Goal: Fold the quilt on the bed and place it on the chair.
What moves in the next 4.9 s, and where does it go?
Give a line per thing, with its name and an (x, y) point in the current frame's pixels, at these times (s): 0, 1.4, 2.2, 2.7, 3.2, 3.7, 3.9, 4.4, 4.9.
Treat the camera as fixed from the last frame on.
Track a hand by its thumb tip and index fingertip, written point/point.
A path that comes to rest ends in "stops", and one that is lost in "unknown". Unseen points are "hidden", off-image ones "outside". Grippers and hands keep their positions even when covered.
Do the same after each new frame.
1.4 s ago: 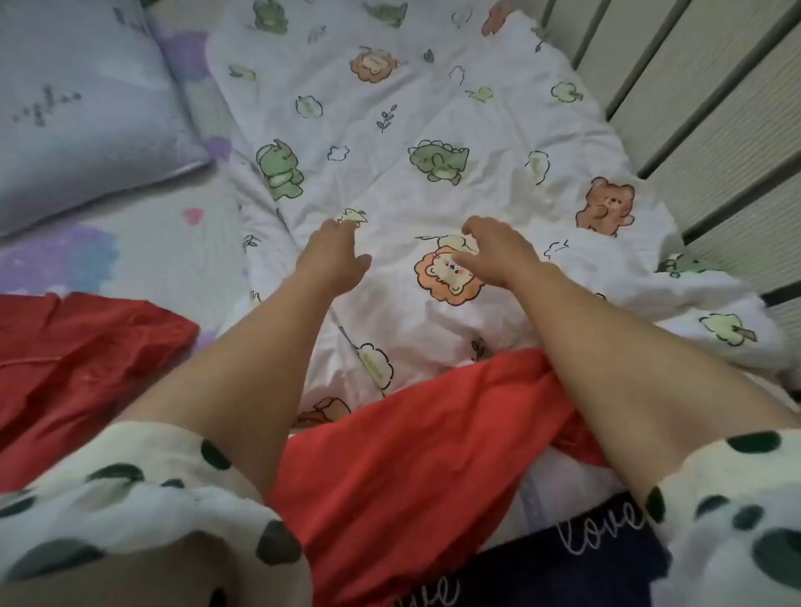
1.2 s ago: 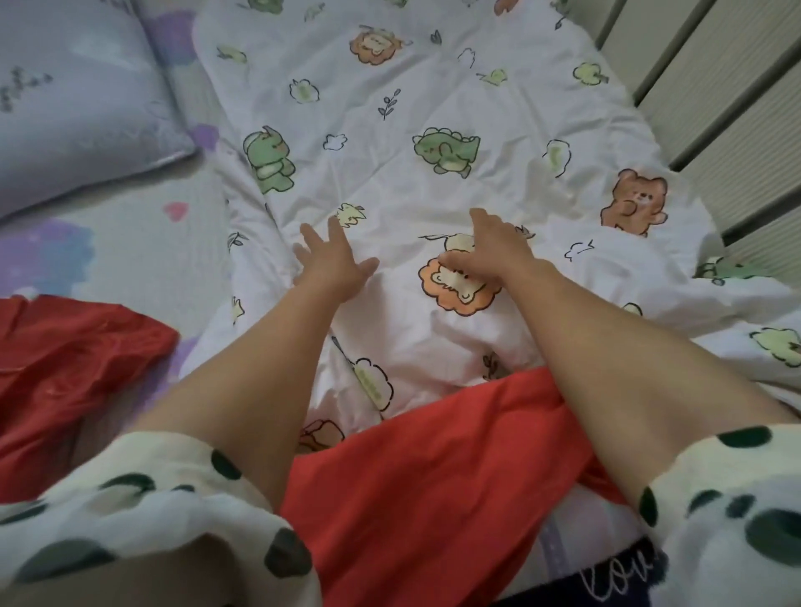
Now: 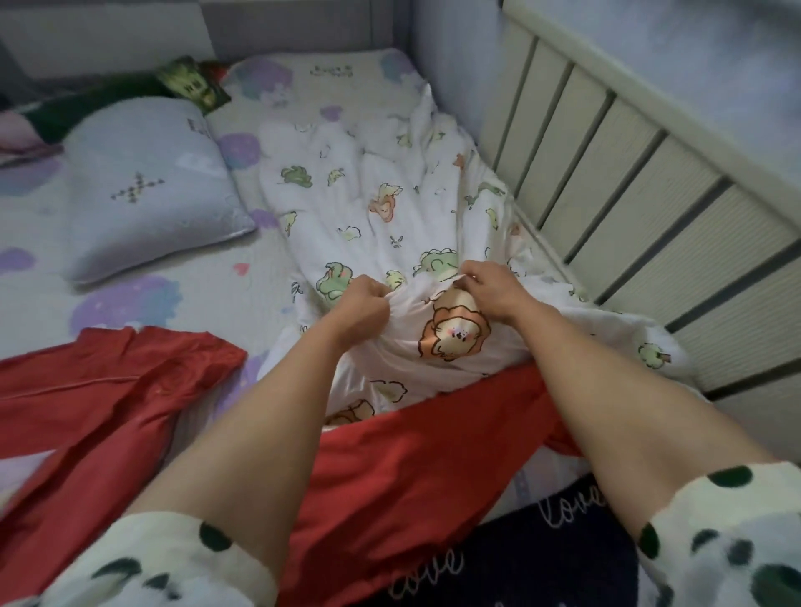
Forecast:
white cartoon-print quilt: (407, 269) (406, 305) (417, 342) (433, 465) (456, 494) (445, 404) (435, 403) (418, 406) (410, 403)
left hand: (371, 315)/(392, 317) (368, 286)/(332, 261) (350, 293)/(358, 296) (332, 423)/(342, 439) (331, 407)/(356, 400) (367, 342)/(306, 296) (373, 351)/(301, 308) (359, 368)/(304, 339) (388, 370)/(366, 357)
right hand: (459, 280)/(462, 292) (412, 271)/(443, 240) (466, 295)/(454, 294) (531, 425)/(536, 448) (558, 424)/(535, 384) (487, 340)/(530, 276) (470, 341)/(515, 280) (460, 351)/(499, 304) (430, 361)/(441, 333)

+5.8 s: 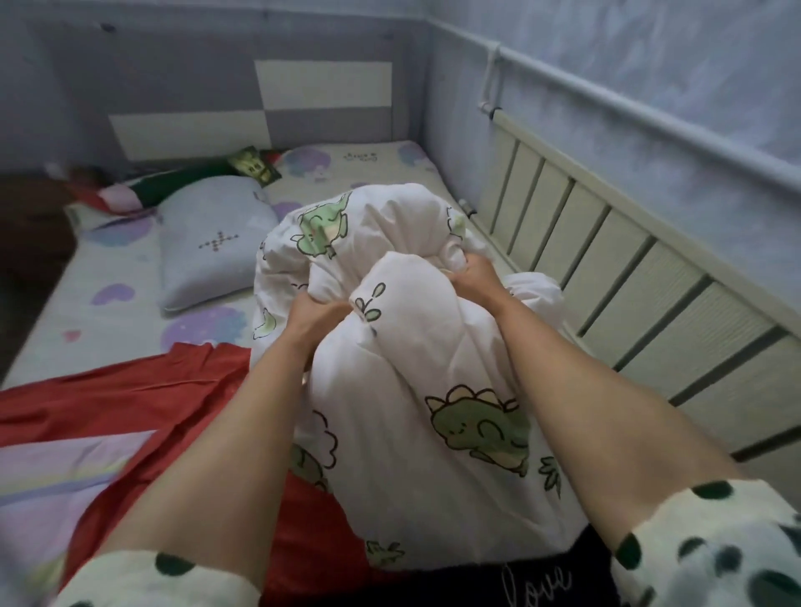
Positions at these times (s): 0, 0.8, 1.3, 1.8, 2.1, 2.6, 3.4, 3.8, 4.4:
white cartoon-print quilt: (407, 350) (303, 523) (350, 513) (383, 490) (391, 484) (397, 479) (177, 486) outside hidden
left hand: (343, 307)/(345, 297) (237, 472)/(209, 459) (300, 469)/(266, 449) (340, 445)/(318, 427) (356, 434)/(337, 416) (365, 433)/(349, 418) (12, 442)/(39, 384) unknown
right hand: (429, 269)/(438, 272) (316, 449)/(339, 422) (416, 437)/(437, 429) (448, 455)/(510, 428) (449, 466)/(506, 433) (435, 445)/(432, 424) (203, 373)/(230, 365) outside unknown

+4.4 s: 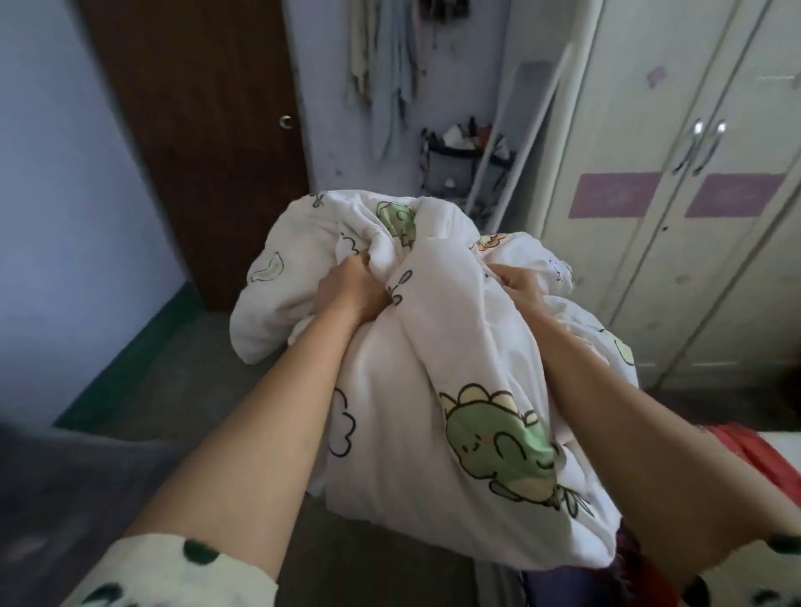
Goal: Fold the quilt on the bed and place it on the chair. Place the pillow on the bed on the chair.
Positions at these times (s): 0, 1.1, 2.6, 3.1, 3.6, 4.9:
white cartoon-print quilt: (432, 344) outside outside outside outside hidden
left hand: (389, 273)/(375, 264) outside outside (15, 406)/(17, 422) (238, 300)/(231, 314) (740, 352)/(721, 360)
right hand: (476, 280)/(506, 291) (4, 324)/(1, 334) (51, 447)/(29, 444) (86, 386)/(81, 397) (275, 306)/(268, 313) outside/(793, 423)

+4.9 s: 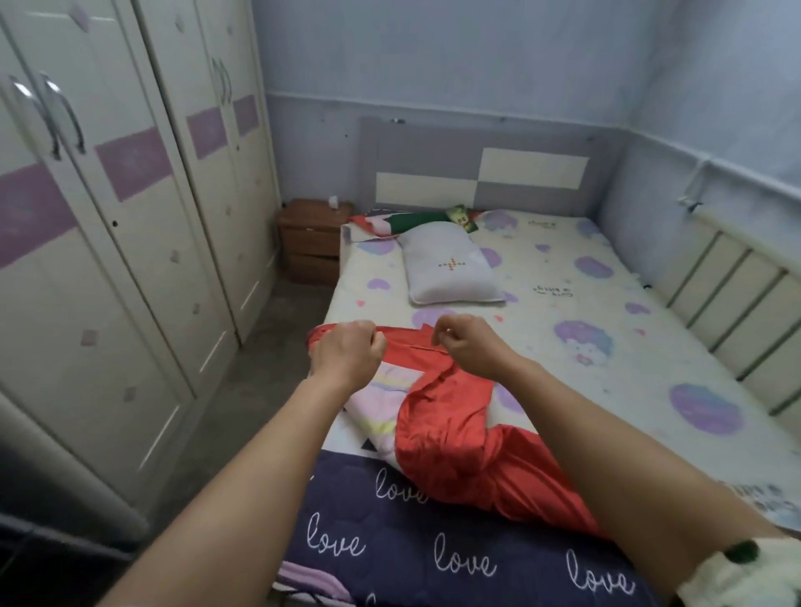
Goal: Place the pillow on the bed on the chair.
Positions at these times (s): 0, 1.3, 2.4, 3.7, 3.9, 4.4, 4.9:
pale quilted pillow: (448, 263) (448, 263) (448, 263) (443, 260) (445, 256) (435, 242) (410, 202)
left hand: (375, 328)/(367, 343) (213, 234)/(205, 247) (403, 192)/(395, 193) (444, 258)/(427, 248) (437, 255)/(428, 244) (435, 227)/(436, 221) (421, 185)/(433, 177)
right hand: (447, 335)/(435, 345) (266, 251)/(261, 260) (422, 210)/(416, 212) (463, 258)/(488, 260) (458, 255)/(479, 259) (457, 238)/(467, 243) (432, 197)/(439, 206)

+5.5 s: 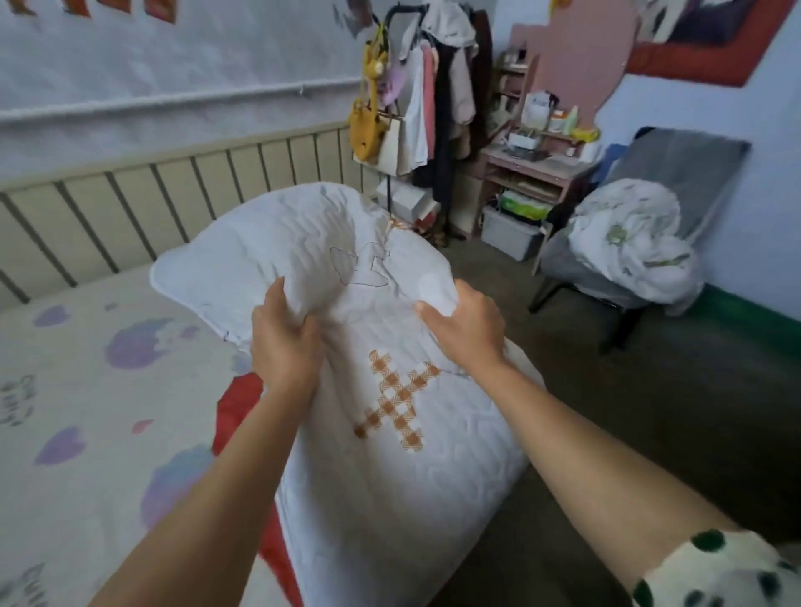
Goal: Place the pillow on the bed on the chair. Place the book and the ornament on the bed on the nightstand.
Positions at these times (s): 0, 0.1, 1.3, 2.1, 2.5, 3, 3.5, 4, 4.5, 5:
pale quilted pillow: (376, 357) (446, 331) (710, 200) (726, 176) (701, 175) (674, 198) (660, 208) (685, 187) (685, 187) hidden
left hand: (304, 315)/(278, 276) (383, 290)/(359, 254) (686, 165)/(672, 146) (699, 158)/(686, 147) (679, 162)/(664, 155) (655, 195)/(637, 188) (658, 203)/(635, 198) (657, 171)/(659, 177) (664, 173)/(669, 184) (663, 217)/(682, 230)
right hand: (417, 301)/(445, 308) (486, 285)/(512, 293) (757, 178)/(770, 185) (751, 156)/(758, 160) (719, 157)/(726, 161) (686, 182)/(687, 181) (678, 202)/(682, 194) (662, 174)/(664, 178) (655, 174)/(657, 177) (641, 209)/(643, 210)

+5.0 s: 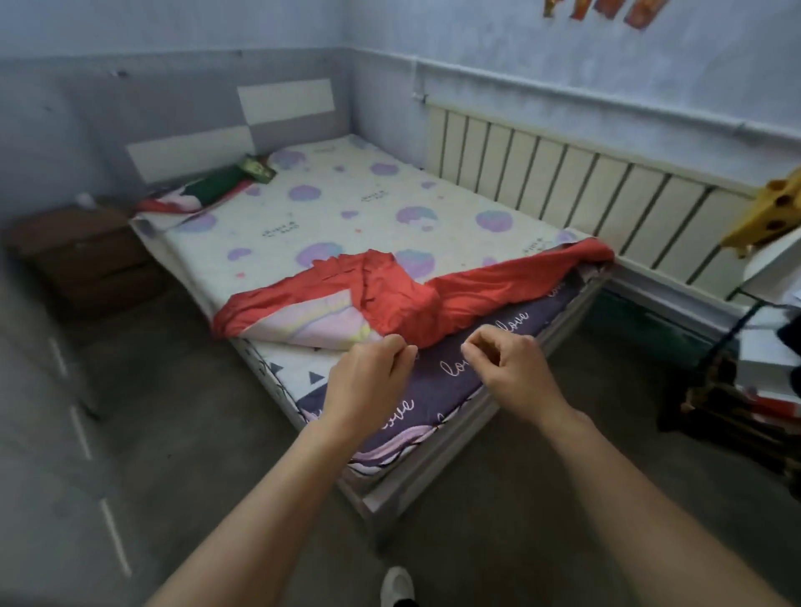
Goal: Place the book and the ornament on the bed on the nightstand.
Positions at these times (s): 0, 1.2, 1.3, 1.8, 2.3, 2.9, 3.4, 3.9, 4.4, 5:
green picture book: (257, 169) (257, 169) (257, 169) (257, 169) (257, 169) (257, 169) (257, 166) (267, 174) (245, 165) (161, 176)
left hand: (414, 343)/(389, 369) (154, 143)/(154, 162) (135, 134)/(136, 151) (101, 115)/(102, 127) (112, 102)/(109, 112) (186, 129)/(182, 135) (227, 153)/(226, 158) (233, 162)/(235, 165) (213, 150)/(215, 156) (132, 165)/(134, 166)
right hand: (462, 346)/(472, 359) (190, 155)/(190, 159) (171, 146)/(172, 151) (126, 119)/(131, 126) (133, 106)/(136, 111) (201, 134)/(201, 138) (248, 167)/(246, 168) (255, 173)/(258, 172) (244, 163)/(246, 164) (165, 163)/(166, 163)

